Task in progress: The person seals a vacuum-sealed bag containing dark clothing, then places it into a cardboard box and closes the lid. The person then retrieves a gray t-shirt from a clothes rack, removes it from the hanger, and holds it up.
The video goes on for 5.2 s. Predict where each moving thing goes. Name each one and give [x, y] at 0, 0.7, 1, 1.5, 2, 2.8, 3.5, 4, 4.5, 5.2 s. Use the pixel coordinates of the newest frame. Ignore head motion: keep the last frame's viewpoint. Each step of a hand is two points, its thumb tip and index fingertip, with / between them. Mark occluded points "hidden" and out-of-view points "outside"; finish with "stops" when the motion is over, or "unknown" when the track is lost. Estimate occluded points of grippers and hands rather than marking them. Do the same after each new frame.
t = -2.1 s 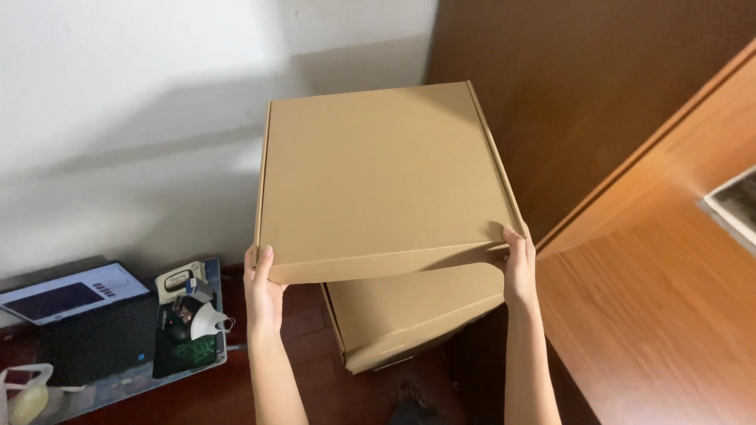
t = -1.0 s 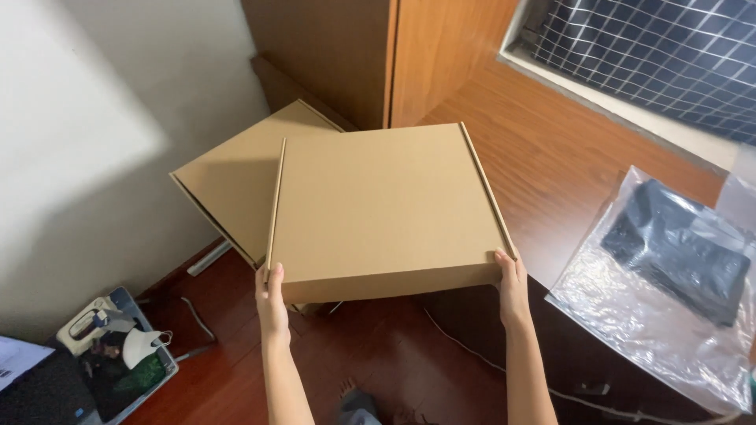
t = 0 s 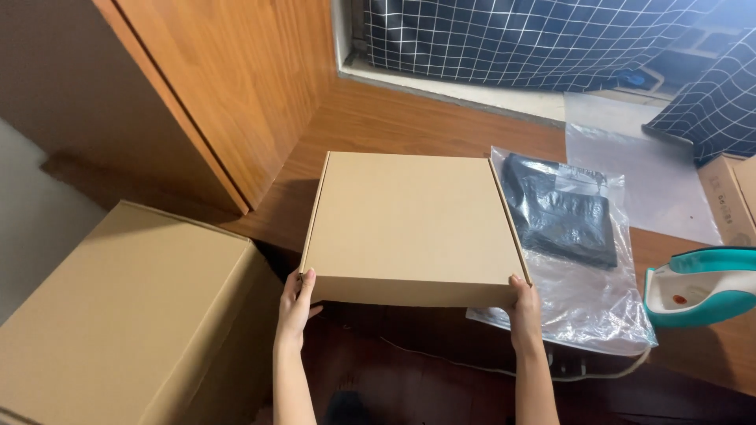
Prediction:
brown cardboard mailer box: [413, 227] [399, 174] [402, 172] [403, 179] [407, 181] [404, 178] [405, 178] [406, 180] [403, 169] [406, 102]
left hand: [313, 264]/[306, 264] [295, 177]/[298, 176] [293, 173]/[300, 176] [302, 182]/[307, 192] [311, 197]/[302, 214] [294, 186]/[291, 188] [284, 185]/[304, 175] [263, 156]/[284, 144] [275, 101]/[288, 86] outside
right hand: [513, 275]/[512, 269] [459, 224]/[459, 227] [466, 227]/[464, 228] [471, 224]/[475, 236] [480, 235]/[476, 263] [475, 235]/[463, 249] [500, 220]/[486, 222] [540, 184]/[551, 188] [562, 139]/[543, 117] [542, 23]/[548, 9]

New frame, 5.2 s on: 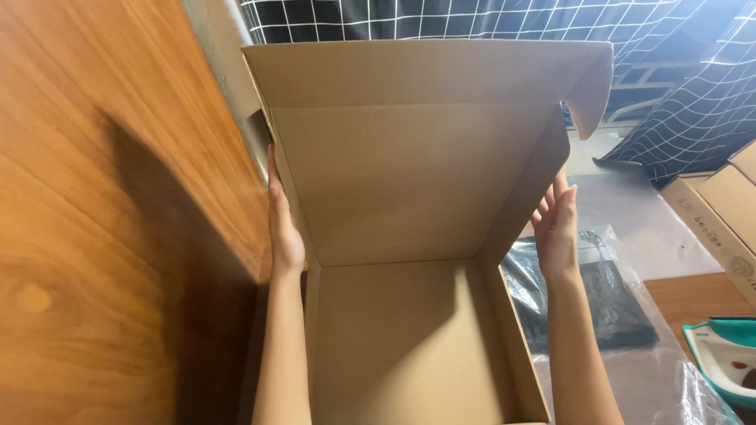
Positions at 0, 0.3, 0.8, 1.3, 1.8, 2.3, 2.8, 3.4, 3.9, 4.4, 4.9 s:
brown cardboard mailer box: [402, 277] [397, 268] [403, 257] [392, 237] [391, 273] stops
clear plastic bag with dark folded clothing: [600, 331] [600, 331] [600, 331] [600, 331] [600, 331] [600, 331] [600, 331] [559, 330] [575, 347] [575, 349] [582, 346]
left hand: [274, 183]/[269, 144] [289, 212]/[289, 190] [310, 212]/[304, 200] [303, 186]/[294, 175] [352, 229]/[349, 208] [499, 325]/[507, 308] [574, 373]/[549, 341] [514, 364]/[479, 340] [503, 357]/[491, 345] [502, 349]/[504, 352] [517, 349]/[521, 359]
right hand: [576, 188]/[558, 152] [524, 194]/[527, 169] [495, 199]/[509, 177] [479, 165]/[488, 151] [527, 260]/[517, 254] [615, 330]/[618, 329] [689, 360]/[684, 344] [666, 363]/[665, 362] [688, 414]/[686, 419] [685, 392]/[681, 398] [699, 390]/[689, 397]

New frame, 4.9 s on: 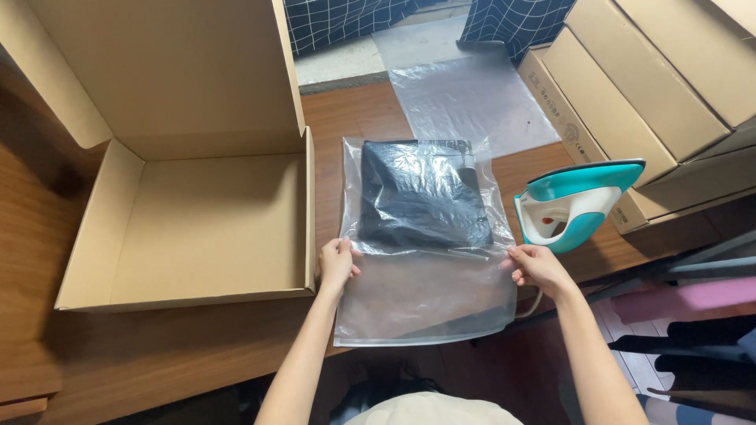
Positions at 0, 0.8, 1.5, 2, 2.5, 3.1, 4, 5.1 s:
clear plastic bag with dark folded clothing: [424, 230] [433, 197] [425, 230] [424, 230] [429, 241] [431, 242] [433, 258] [183, 205]
left hand: [344, 241]/[353, 250] [335, 205]/[345, 216] [343, 285]/[338, 281] [341, 274]/[343, 286] [343, 287]/[341, 299] [350, 255]/[341, 241] [355, 247]/[357, 248] [117, 214]/[127, 211]
right hand: [508, 248]/[505, 256] [548, 215]/[542, 226] [521, 267]/[524, 256] [506, 253]/[509, 254] [512, 270]/[513, 273] [513, 247]/[523, 247] [498, 243]/[490, 250] [286, 184]/[281, 186]

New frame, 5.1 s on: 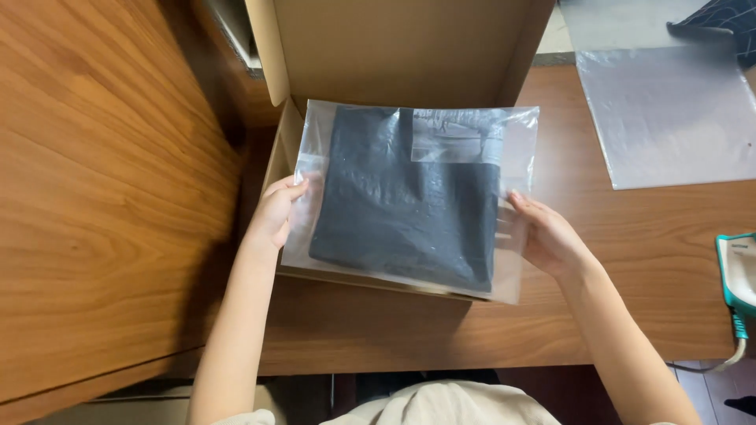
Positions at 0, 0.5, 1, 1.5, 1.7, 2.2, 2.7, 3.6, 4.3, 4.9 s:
brown cardboard mailer box: [396, 112] [396, 112] [396, 112] [396, 112] [396, 112] [396, 112] [404, 156] [418, 152] [420, 142] [416, 145]
clear plastic bag with dark folded clothing: [408, 198] [383, 195] [383, 188] [386, 179] [388, 176] [407, 151] stops
left hand: [302, 182]/[307, 179] [307, 186]/[312, 185] [302, 184]/[308, 183] [297, 180]/[298, 170] [298, 181]/[296, 166] [274, 159]/[266, 135] [292, 171]/[285, 155] [320, 150]/[310, 129] [316, 113]/[285, 89] [251, 91]/[237, 65]
right hand: [510, 191]/[494, 188] [460, 194]/[447, 203] [455, 197]/[443, 206] [453, 190]/[454, 202] [456, 189]/[463, 196] [505, 182]/[507, 149] [508, 156]/[509, 146] [524, 157]/[524, 155] [538, 128]/[564, 96] [643, 118]/[639, 99]

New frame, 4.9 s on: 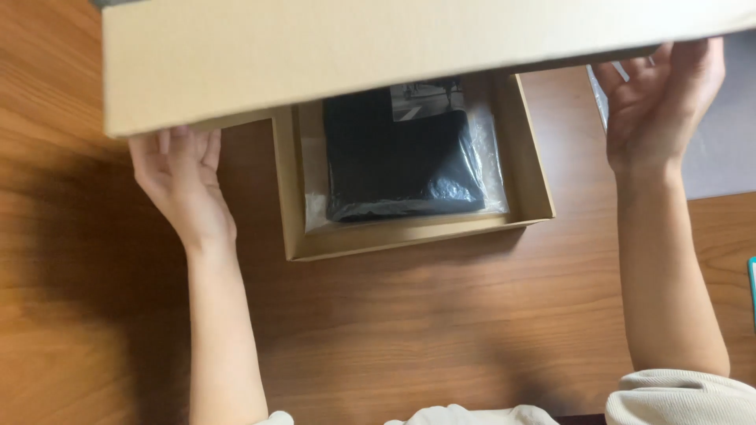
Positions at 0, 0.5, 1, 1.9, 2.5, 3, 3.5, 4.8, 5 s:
brown cardboard mailer box: [408, 130] [433, 79] [414, 86] [416, 102] [444, 99] [443, 97] [443, 92] [438, 90] [435, 93]
left hand: [183, 124]/[152, 95] [290, 176]/[286, 150] [320, 208]/[334, 177] [356, 227]/[336, 190] [357, 236]/[308, 199] [350, 234]/[311, 204] [348, 266]/[305, 199] [341, 225]/[310, 212] [314, 234]/[303, 212]
right hand: [690, 18]/outside [674, 72]/[614, 25] [579, 109]/[553, 89] [562, 129]/[557, 100] [661, 118]/[634, 74] [636, 117]/[622, 103] [654, 157]/[635, 113] [618, 123]/[623, 98] [630, 120]/[616, 108]

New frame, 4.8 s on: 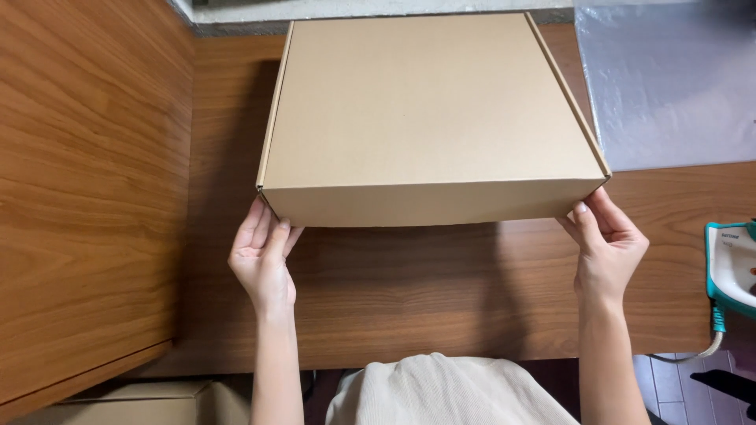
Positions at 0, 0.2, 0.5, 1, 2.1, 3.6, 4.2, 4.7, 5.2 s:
brown cardboard mailer box: [423, 118] [422, 120] [416, 133] [410, 145] [368, 219] outside outside outside outside
left hand: [285, 221]/[260, 200] [256, 222]/[257, 198] [254, 198]/[277, 193] [282, 176]/[299, 179] [217, 307]/[239, 278] outside outside outside outside
right hand: [578, 204]/[591, 181] [595, 203]/[587, 188] [590, 188]/[554, 193] [549, 187]/[534, 183] [561, 250]/[539, 225] outside outside outside outside

